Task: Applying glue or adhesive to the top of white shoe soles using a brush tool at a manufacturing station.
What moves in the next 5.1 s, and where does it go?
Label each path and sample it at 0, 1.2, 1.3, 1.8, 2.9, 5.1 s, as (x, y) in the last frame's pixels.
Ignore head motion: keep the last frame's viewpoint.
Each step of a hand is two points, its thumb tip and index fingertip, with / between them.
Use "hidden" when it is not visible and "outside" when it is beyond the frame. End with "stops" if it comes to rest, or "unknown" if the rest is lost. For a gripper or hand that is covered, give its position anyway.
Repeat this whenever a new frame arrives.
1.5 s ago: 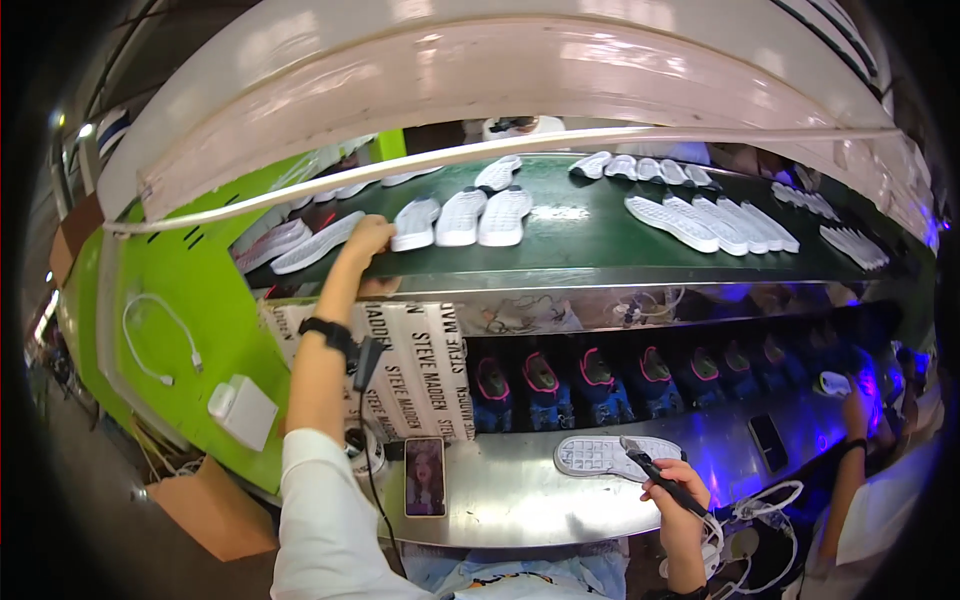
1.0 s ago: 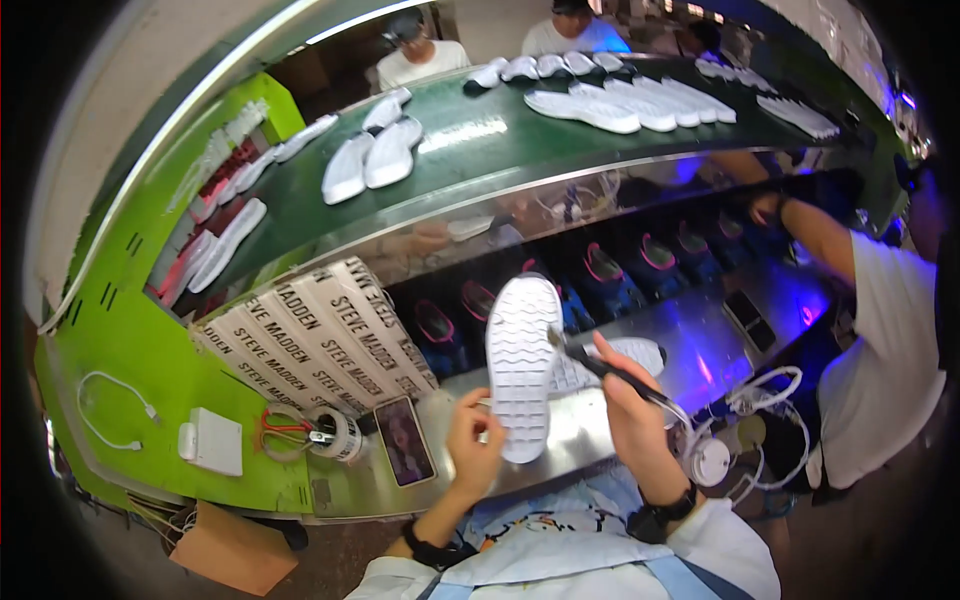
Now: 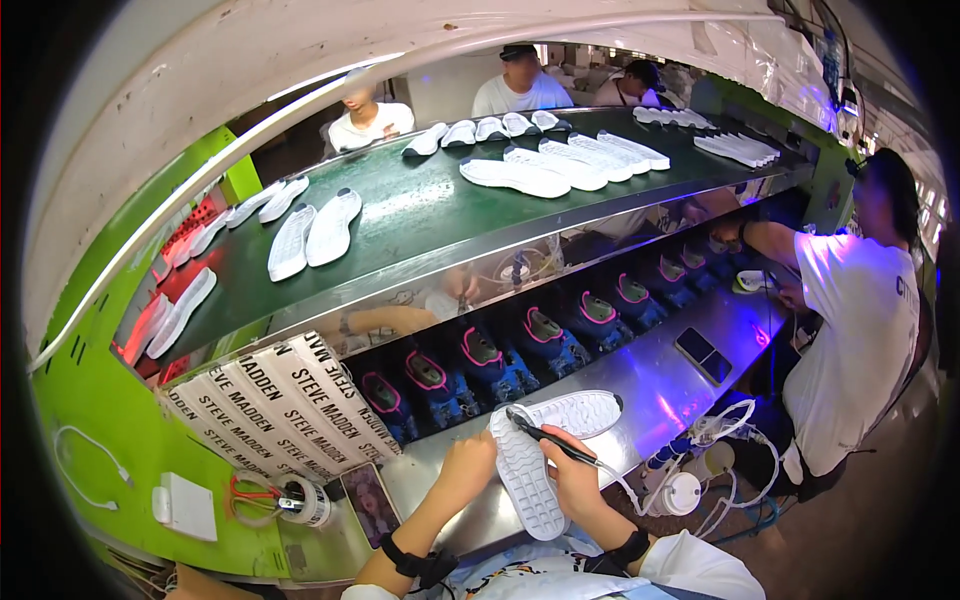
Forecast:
black glue brush with hose: (552, 439) (517, 467) (503, 499) (506, 502) (491, 523) (567, 441)
white shoe sole: (526, 472) (497, 462) (476, 456) (512, 447) (474, 436) hidden
left hand: (491, 446)/(483, 449) (465, 465)/(501, 450) (444, 465)/(475, 447) (472, 433)/(508, 440) (440, 443)/(486, 416) (309, 277)/(300, 270)
right hand: (543, 446)/(543, 431) (516, 475)/(510, 454) (498, 508)/(486, 489) (502, 516)/(485, 505) (494, 535)/(480, 526) (570, 432)/(549, 434)

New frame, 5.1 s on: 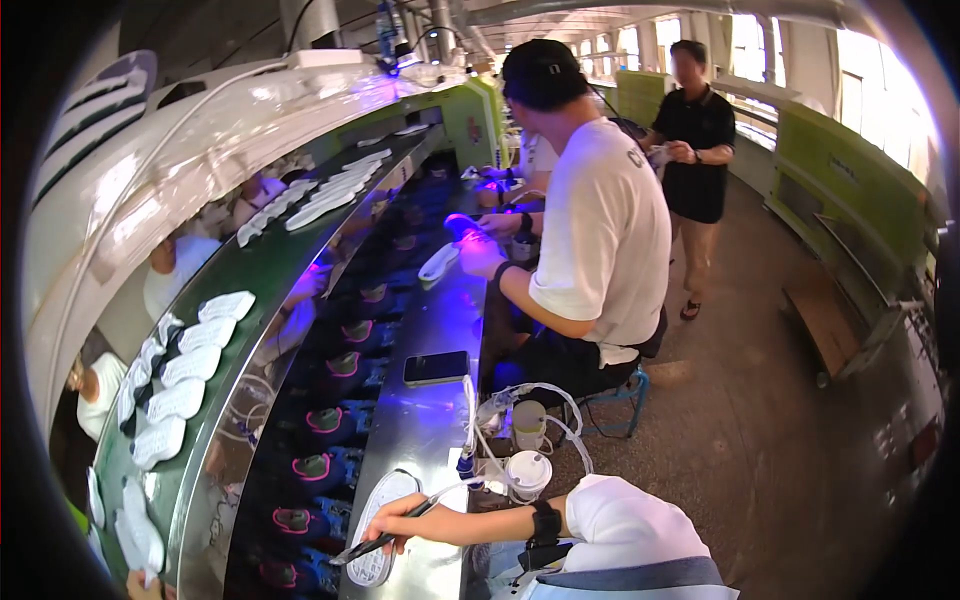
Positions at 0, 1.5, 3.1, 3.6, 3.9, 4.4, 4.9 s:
black glue brush with hose: (382, 537) outside outside outside (403, 582) (351, 552) (382, 595)
white shoe sole: (130, 547) outside (304, 596) (353, 591) outside (342, 596) (337, 598)
left hand: (153, 569)/(146, 567) outside/(337, 587) outside/(317, 573) (343, 589)/(360, 580) (354, 584)/(376, 586) outside/(352, 576) outside/(344, 570)
right hand: (374, 531)/(368, 544) outside outside outside (404, 594)/(406, 596) (348, 559)/(344, 563) (376, 599)/outside

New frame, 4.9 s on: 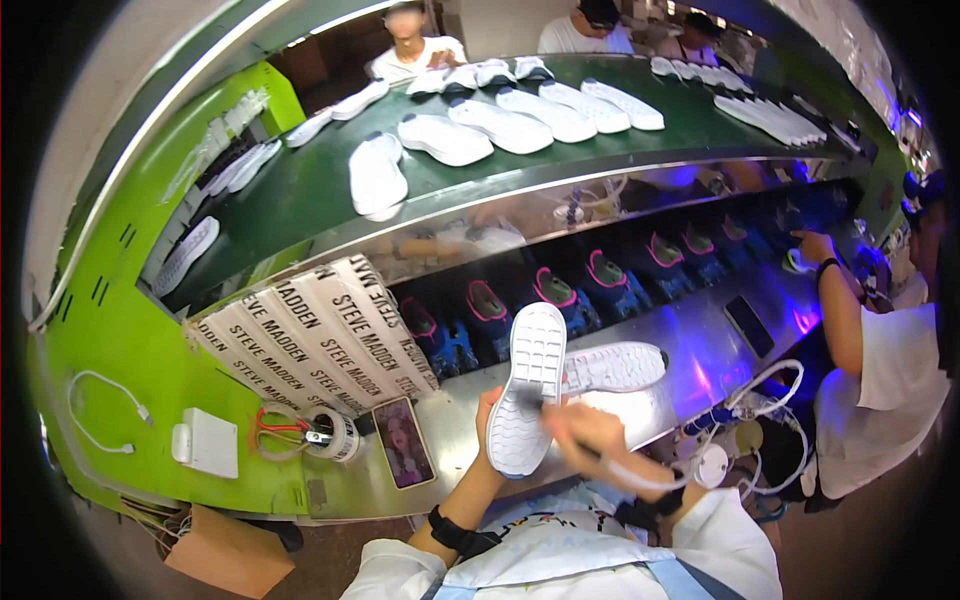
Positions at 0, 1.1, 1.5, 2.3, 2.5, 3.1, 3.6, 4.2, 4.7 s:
black glue brush with hose: (567, 432) (659, 385) (640, 380) (536, 475) (566, 460) (589, 426) (546, 466) (575, 460) (608, 439)
white shoe sole: (526, 390) (205, 249) stops
white shoe sole: (378, 174) (369, 175) (396, 177) (503, 388) (546, 392) (542, 384) (520, 381) (571, 390) (561, 409)
left hand: (501, 387)/(548, 371) (357, 173)/(339, 187) (368, 182)/(379, 177) (475, 394)/(524, 385) (508, 383)/(548, 390) (499, 382)/(552, 367) (485, 384)/(534, 360) (545, 376)/(583, 394) (565, 385)/(573, 396)
right hand: (556, 429)/(550, 428) (669, 375)/(646, 369) (635, 393)/(632, 369) (535, 478)/(525, 463) (552, 476)/(534, 464) (582, 441)/(573, 424) (540, 471)/(528, 458) (565, 475)/(556, 467) (604, 446)/(593, 445)

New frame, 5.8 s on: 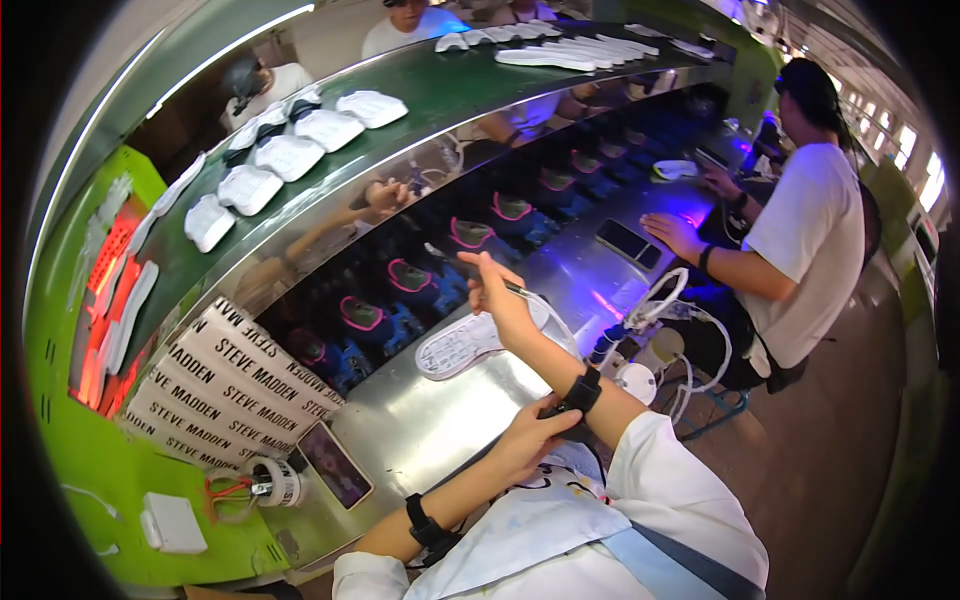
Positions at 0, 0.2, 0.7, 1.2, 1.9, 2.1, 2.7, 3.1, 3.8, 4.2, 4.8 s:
black glue brush with hose: (480, 271) (475, 298) (466, 290) (509, 325) (492, 346) (448, 367) (445, 446) (474, 450) (445, 421) (456, 411) (488, 411)
white shoe sole: (209, 222) (209, 222) (209, 222) (208, 224) (303, 335) (430, 402) (415, 376) (437, 434) (409, 375) (419, 354) (445, 384)
left hand: (574, 411)/(574, 398) (566, 411)/(573, 404) (562, 437)/(559, 416) (202, 226)/(187, 236) (275, 354)/(315, 323) (390, 412)/(420, 392) (374, 387)/(421, 373) (449, 401)/(462, 408) (375, 383)/(420, 353) (384, 359)/(436, 343) (449, 361)/(465, 364)
right hand: (486, 256)/(462, 260) (462, 294)/(449, 288) (496, 275)/(464, 276) (546, 306)/(517, 315) (494, 362)/(476, 346) (440, 396)/(427, 381) (450, 461)/(429, 454) (476, 447)/(457, 445) (438, 433)/(423, 422) (446, 423)/(443, 431) (478, 423)/(472, 426)

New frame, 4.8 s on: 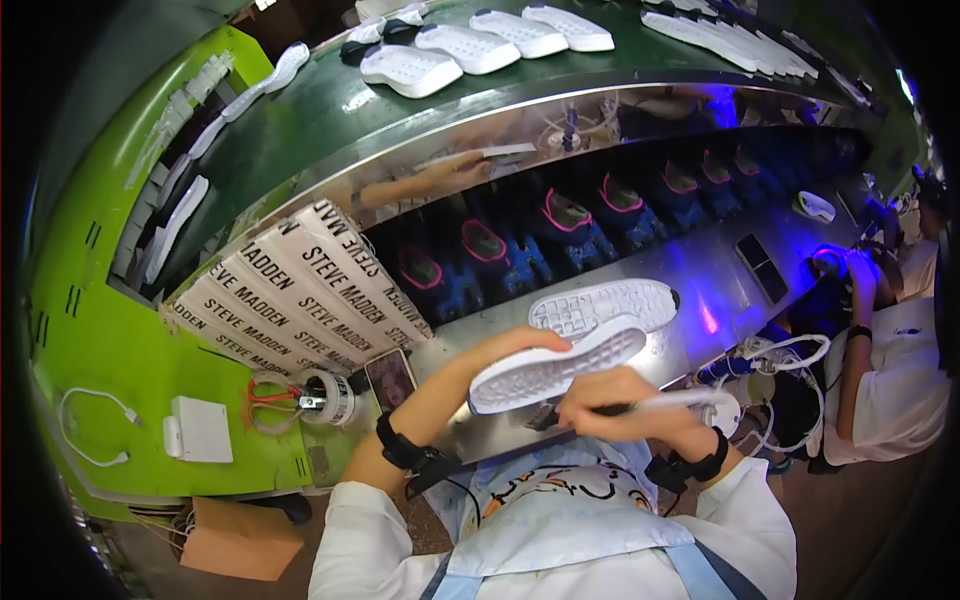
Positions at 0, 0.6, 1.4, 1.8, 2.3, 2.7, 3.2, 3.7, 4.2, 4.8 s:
black glue brush with hose: (593, 411) (622, 346) (633, 323) (643, 363) (572, 373) (559, 416) (609, 365) (560, 377) (574, 416) (600, 400)
white shoe sole: (557, 366) (526, 340) (211, 175) stops
white shoe sole: (411, 69) (411, 69) (294, 67) (418, 295) (538, 344) (564, 346) (548, 353) (520, 335) (537, 318) (574, 353)
left hand: (574, 346)/(584, 351) (510, 322)/(538, 317) (286, 110)/(300, 75) (372, 329)/(419, 294) (490, 350)/(532, 339) (508, 323)/(550, 326) (496, 318)/(543, 311) (485, 342)/(532, 308) (498, 308)/(563, 299) (571, 328)/(585, 341)
right hand: (578, 421)/(569, 422) (625, 358)/(608, 369) (628, 339)/(626, 315) (629, 379)/(627, 360) (562, 382)/(559, 365) (554, 434)/(536, 422) (609, 384)/(600, 361) (552, 387)/(545, 369) (554, 415)/(543, 420) (586, 412)/(577, 405)

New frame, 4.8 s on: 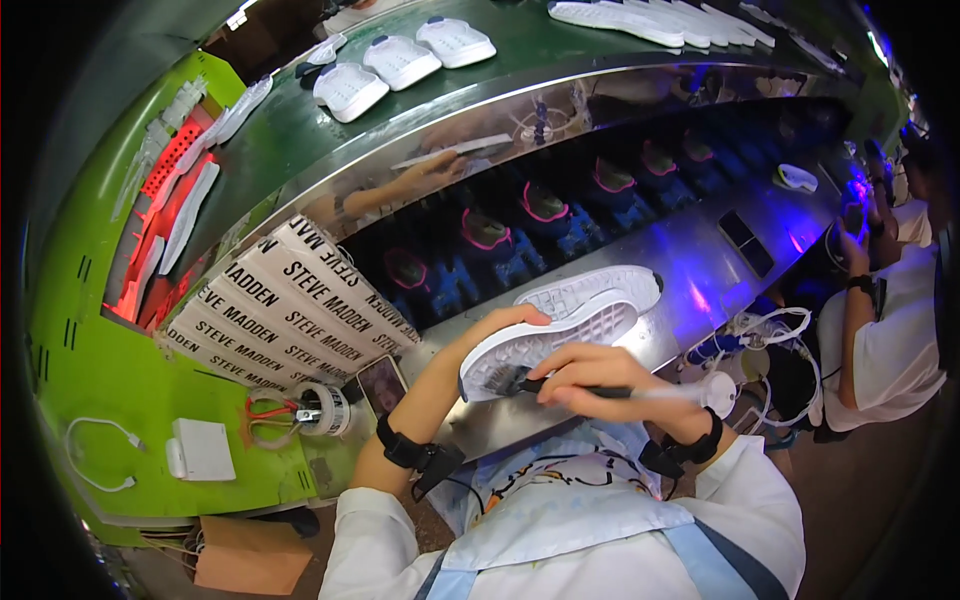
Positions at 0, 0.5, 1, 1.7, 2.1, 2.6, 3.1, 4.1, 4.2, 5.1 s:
black glue brush with hose: (573, 388) (631, 319) (607, 330) (569, 382) (536, 410) (544, 408) (575, 359) (561, 398) (544, 400) (630, 346)
white shoe sole: (547, 346) (522, 328) (189, 222) stops
white shoe sole: (350, 90) (350, 90) (321, 99) (501, 295) (521, 355) (527, 336) (517, 340) (523, 324) (526, 324) (506, 348)
left hand: (541, 323)/(559, 334) (506, 308)/(534, 317) (303, 110)/(280, 127) (501, 346)/(498, 306) (480, 353)/(520, 338) (493, 313)/(534, 319) (475, 345)/(523, 332) (492, 318)/(542, 319) (499, 316)/(548, 321) (522, 328)/(537, 326)
right hand: (560, 401)/(550, 395) (636, 315)/(619, 322) (592, 345)/(594, 320) (579, 392)/(567, 374) (539, 403)/(533, 385) (537, 422)/(516, 412) (567, 391)/(554, 376) (537, 413)/(529, 411) (535, 412)/(527, 410) (622, 339)/(613, 352)

